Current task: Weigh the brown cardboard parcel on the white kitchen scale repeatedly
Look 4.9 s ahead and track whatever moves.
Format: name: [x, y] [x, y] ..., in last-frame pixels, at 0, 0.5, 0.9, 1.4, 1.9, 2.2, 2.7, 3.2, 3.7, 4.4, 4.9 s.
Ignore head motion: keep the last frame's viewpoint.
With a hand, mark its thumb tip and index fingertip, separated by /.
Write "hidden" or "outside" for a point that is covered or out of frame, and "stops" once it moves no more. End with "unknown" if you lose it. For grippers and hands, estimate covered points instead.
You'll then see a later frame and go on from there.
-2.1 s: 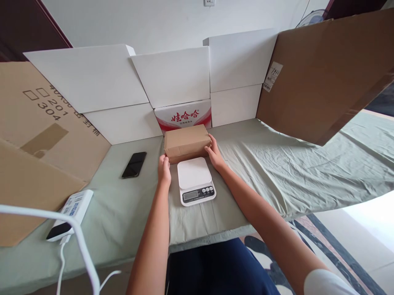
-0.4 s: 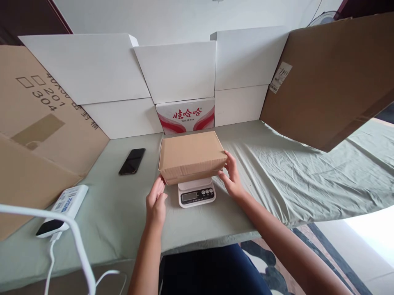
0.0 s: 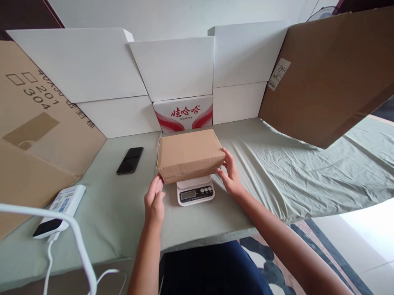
small brown cardboard parcel: [190, 155] [190, 155] [190, 155] [189, 154] [186, 131] [186, 139] [186, 140] [187, 136] [188, 156] stops
left hand: [164, 189]/[160, 173] [164, 190]/[158, 173] [164, 190]/[159, 172] [167, 191]/[160, 172] [171, 160]/[166, 143] [171, 163]/[169, 148] [166, 163]/[162, 148] [169, 163]/[166, 146] [166, 194]/[158, 173] [166, 191]/[157, 173] [160, 190]/[148, 171]
right hand: [218, 168]/[222, 149] [220, 167]/[225, 147] [219, 167]/[223, 148] [219, 167]/[221, 148] [209, 136]/[212, 122] [205, 143]/[208, 131] [207, 145]/[211, 132] [205, 147]/[213, 131] [216, 171]/[221, 150] [216, 169]/[220, 151] [219, 169]/[223, 149]

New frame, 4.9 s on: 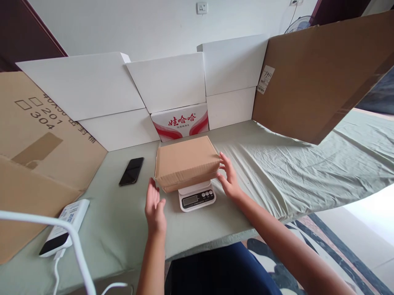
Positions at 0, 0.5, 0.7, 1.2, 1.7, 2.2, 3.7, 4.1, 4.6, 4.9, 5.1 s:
small brown cardboard parcel: [187, 163] [187, 164] [185, 161] [181, 142] [183, 148] [183, 148] [183, 145] [187, 154] [190, 162] stops
left hand: [162, 198]/[150, 180] [169, 197]/[159, 182] [167, 195]/[157, 180] [165, 166]/[161, 159] [165, 168]/[162, 159] [165, 167]/[160, 159] [168, 170]/[160, 157] [170, 195]/[159, 178] [171, 199]/[161, 182] stops
right hand: [217, 172]/[219, 153] [215, 172]/[216, 154] [215, 170]/[216, 151] [201, 148]/[204, 134] [203, 150]/[206, 138] [206, 150]/[206, 141] [201, 155]/[205, 141] [214, 168]/[216, 154] [217, 173]/[219, 161] stops

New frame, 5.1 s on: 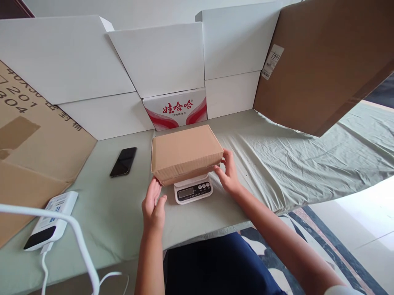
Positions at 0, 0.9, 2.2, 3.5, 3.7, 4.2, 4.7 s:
small brown cardboard parcel: [186, 154] [185, 154] [182, 133] [181, 137] [181, 137] [179, 133] [186, 155]
left hand: [164, 193]/[154, 176] [167, 189]/[153, 172] [167, 156]/[162, 145] [164, 160]/[157, 144] [165, 160]/[161, 144] [163, 164]/[158, 145] [165, 193]/[156, 173]
right hand: [214, 165]/[217, 153] [215, 165]/[218, 143] [200, 142]/[201, 130] [202, 141]/[203, 129] [200, 142]/[201, 129] [203, 145]/[206, 129] [214, 169]/[217, 151]

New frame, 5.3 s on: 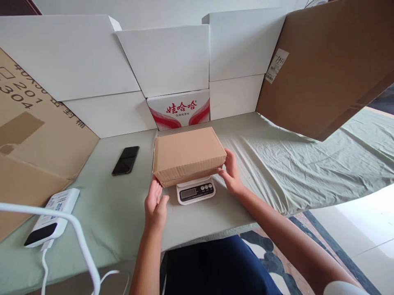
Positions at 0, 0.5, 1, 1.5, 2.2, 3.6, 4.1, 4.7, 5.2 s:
small brown cardboard parcel: [188, 156] [188, 156] [188, 156] [188, 156] [181, 130] [183, 139] [184, 138] [182, 133] [189, 152]
left hand: [167, 193]/[155, 172] [165, 194]/[151, 172] [166, 194]/[154, 173] [167, 193]/[155, 172] [163, 156]/[159, 142] [164, 163]/[158, 149] [166, 163]/[161, 145] [166, 163]/[158, 145] [164, 189]/[158, 170]
right hand: [218, 168]/[221, 151] [224, 162]/[228, 147] [223, 163]/[226, 145] [221, 164]/[226, 143] [204, 140]/[208, 121] [204, 145]/[210, 129] [202, 146]/[209, 128] [205, 148]/[212, 127] [218, 173]/[225, 148]

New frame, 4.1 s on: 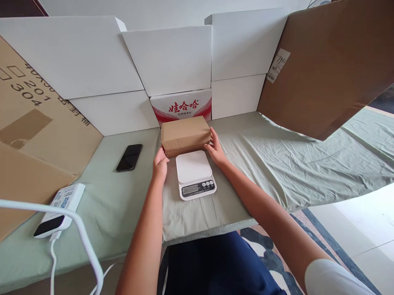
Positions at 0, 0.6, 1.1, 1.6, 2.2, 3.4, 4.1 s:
small brown cardboard parcel: [186, 136] [185, 131] [191, 149] [190, 151] [190, 152] [190, 152] [182, 122]
left hand: [169, 161]/[164, 143] [168, 160]/[161, 143] [166, 185]/[160, 167] [165, 186]/[159, 169] [165, 186]/[158, 171] [166, 186]/[157, 169] [166, 152]/[160, 138]
right hand: [204, 143]/[211, 127] [206, 145]/[213, 125] [219, 170]/[226, 145] [219, 167]/[223, 145] [218, 166]/[222, 146] [222, 163]/[225, 143] [211, 132]/[211, 115]

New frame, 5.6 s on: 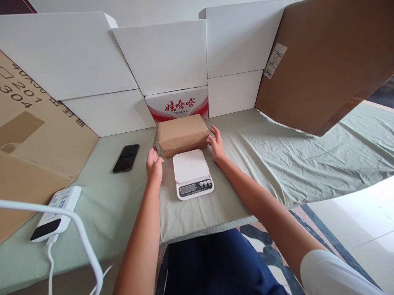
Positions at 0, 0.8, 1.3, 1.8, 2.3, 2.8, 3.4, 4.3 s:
small brown cardboard parcel: [183, 135] [184, 135] [183, 141] [187, 149] stops
left hand: [163, 157]/[156, 145] [168, 160]/[162, 144] [161, 176]/[152, 159] [163, 185]/[155, 169] [162, 186]/[155, 171] [163, 186]/[156, 171] [156, 186]/[147, 169] [159, 186]/[149, 170]
right hand: [209, 135]/[211, 127] [203, 138]/[206, 125] [211, 157]/[216, 134] [215, 161]/[218, 142] [216, 161]/[218, 142] [215, 160]/[217, 142] [225, 151]/[231, 134] [225, 150]/[225, 136]

